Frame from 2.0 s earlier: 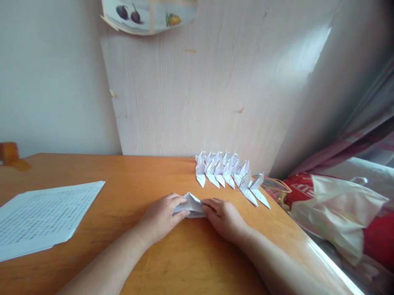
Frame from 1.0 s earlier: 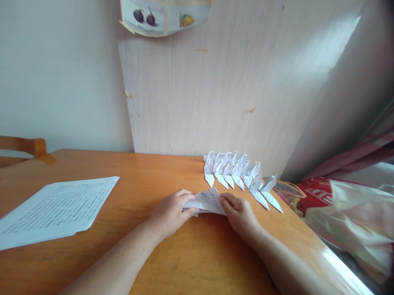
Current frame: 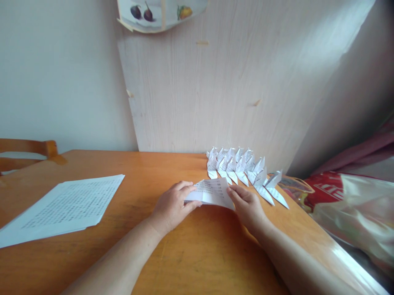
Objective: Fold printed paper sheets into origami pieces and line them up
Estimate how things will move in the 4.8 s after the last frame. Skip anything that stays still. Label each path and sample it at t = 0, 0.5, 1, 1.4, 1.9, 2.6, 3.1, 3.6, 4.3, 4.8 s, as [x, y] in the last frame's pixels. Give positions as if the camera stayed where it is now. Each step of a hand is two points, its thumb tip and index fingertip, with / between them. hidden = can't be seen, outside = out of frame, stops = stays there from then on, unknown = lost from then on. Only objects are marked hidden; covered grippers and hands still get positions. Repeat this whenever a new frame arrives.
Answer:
folded printed paper: [212, 193] [212, 192] [205, 196] [204, 195] [211, 200] [210, 204] [209, 207] [207, 210] [208, 210] [206, 213]
left hand: [199, 202]/[198, 188] [201, 203]/[199, 185] [197, 199]/[200, 191] [199, 199]/[201, 194] [203, 196]/[192, 171] [210, 201]/[206, 184] [197, 199]/[201, 183] [195, 199]/[201, 185] [197, 197]/[204, 188] [192, 201]/[205, 194]
right hand: [228, 188]/[222, 193] [229, 187]/[224, 191] [219, 197]/[214, 196] [217, 206]/[211, 197] [224, 199]/[216, 193] [217, 200]/[217, 201] [222, 204]/[218, 202] [223, 205]/[218, 203] [223, 206]/[217, 205] [224, 205]/[216, 200]

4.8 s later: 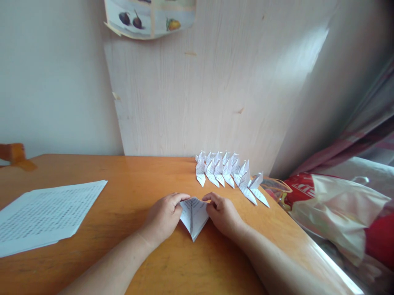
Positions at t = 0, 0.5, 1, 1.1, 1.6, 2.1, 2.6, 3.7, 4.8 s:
folded printed paper: [193, 216] [194, 216] [195, 216] [195, 216] [195, 217] [192, 218] [190, 218] [189, 228] [190, 230]
left hand: [180, 205]/[192, 198] [180, 207]/[193, 201] [176, 212]/[193, 206] [176, 213]/[194, 207] [177, 215]/[193, 212] [180, 216]/[193, 214] [171, 214]/[184, 208] [182, 213]/[190, 210] [186, 211]/[193, 209]
right hand: [210, 207]/[203, 203] [213, 210]/[204, 207] [215, 211]/[204, 208] [216, 212]/[204, 208] [216, 211]/[205, 206] [200, 220]/[192, 210] [198, 225]/[190, 216] [198, 232]/[187, 229] [199, 235]/[187, 231]

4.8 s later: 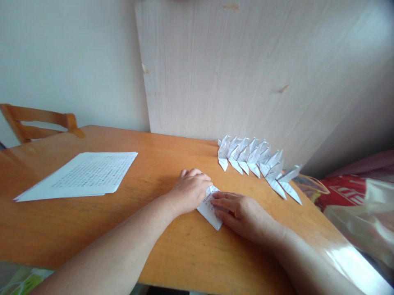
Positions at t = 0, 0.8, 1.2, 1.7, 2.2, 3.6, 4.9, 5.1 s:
left hand: [207, 189]/[214, 189] [211, 195]/[212, 189] [212, 194]/[205, 181] [209, 191]/[203, 179] [208, 193]/[210, 194] [210, 197]/[211, 186] [201, 202]/[207, 186] [195, 204]/[202, 183]
right hand: [220, 213]/[209, 208] [218, 217]/[209, 207] [218, 217]/[207, 206] [216, 217]/[208, 204] [216, 216]/[209, 207] [238, 191]/[228, 187] [219, 213]/[214, 210] [219, 213]/[214, 210]

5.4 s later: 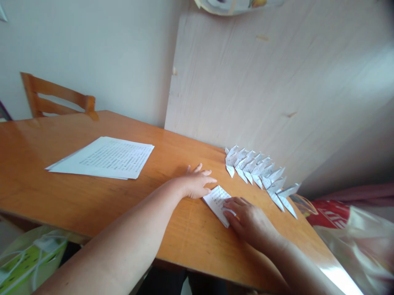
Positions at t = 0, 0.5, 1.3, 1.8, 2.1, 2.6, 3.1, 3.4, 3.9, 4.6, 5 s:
folded printed paper: [220, 203] [219, 204] [219, 203] [219, 203] [219, 206] [220, 210] [222, 210] [221, 210] [219, 212] [226, 207] [225, 206]
left hand: [212, 194]/[217, 184] [215, 190]/[221, 189] [207, 201]/[216, 191] [216, 196]/[221, 193] [219, 196]/[222, 190] [219, 197]/[221, 184] [220, 209]/[219, 188] [220, 208]/[218, 189] [218, 206]/[212, 190] [226, 189]/[221, 187] [226, 182]/[221, 187]
right hand: [228, 213]/[222, 209] [229, 212]/[222, 209] [228, 213]/[222, 208] [228, 213]/[221, 209] [228, 210]/[223, 209] [224, 194]/[221, 194] [227, 194]/[226, 197] [223, 198]/[226, 197] [221, 201]/[225, 198] [230, 190]/[232, 194] [231, 190]/[233, 194]

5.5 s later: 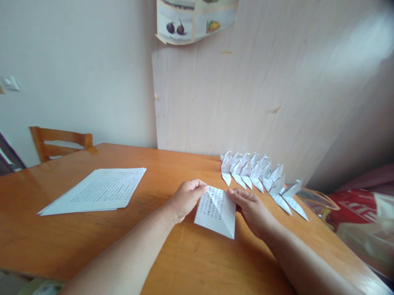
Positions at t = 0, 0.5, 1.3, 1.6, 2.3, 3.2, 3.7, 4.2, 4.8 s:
folded printed paper: [216, 211] [215, 199] [215, 195] [215, 195] [214, 195] [210, 192] [210, 193] [213, 190] [211, 189]
left hand: [211, 186]/[209, 193] [205, 182]/[203, 186] [211, 187]/[213, 185] [209, 183]/[211, 186] [211, 187]/[214, 185] [206, 182]/[207, 183] [198, 177]/[196, 182] [191, 173]/[189, 178] [198, 175]/[199, 179]
right hand: [230, 190]/[231, 203] [226, 194]/[219, 202] [223, 198]/[218, 201] [222, 198]/[217, 200] [221, 199]/[217, 203] [221, 198]/[221, 207] [220, 198]/[221, 207] [223, 196]/[225, 206] [227, 198]/[220, 189]

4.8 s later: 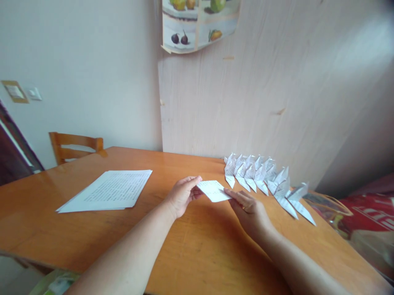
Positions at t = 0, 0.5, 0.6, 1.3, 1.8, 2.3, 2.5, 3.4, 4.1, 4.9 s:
folded printed paper: [214, 191] [216, 190] [216, 190] [218, 191] [218, 190] [217, 190] [217, 190] [215, 212] [219, 190] [216, 185]
left hand: [201, 177]/[203, 181] [203, 183]/[204, 181] [204, 183]/[205, 181] [205, 183]/[208, 182] [208, 186]/[211, 182] [207, 184]/[210, 182] [207, 184]/[210, 182] [213, 189]/[214, 188] [212, 191]/[217, 186] [214, 194]/[215, 185]
right hand: [230, 201]/[223, 191] [238, 190]/[233, 186] [241, 186]/[232, 188] [233, 193]/[233, 200] [231, 194]/[228, 197] [230, 195]/[229, 201] [230, 195]/[229, 201] [228, 198]/[228, 203] [234, 194]/[236, 196] [233, 194]/[231, 196]

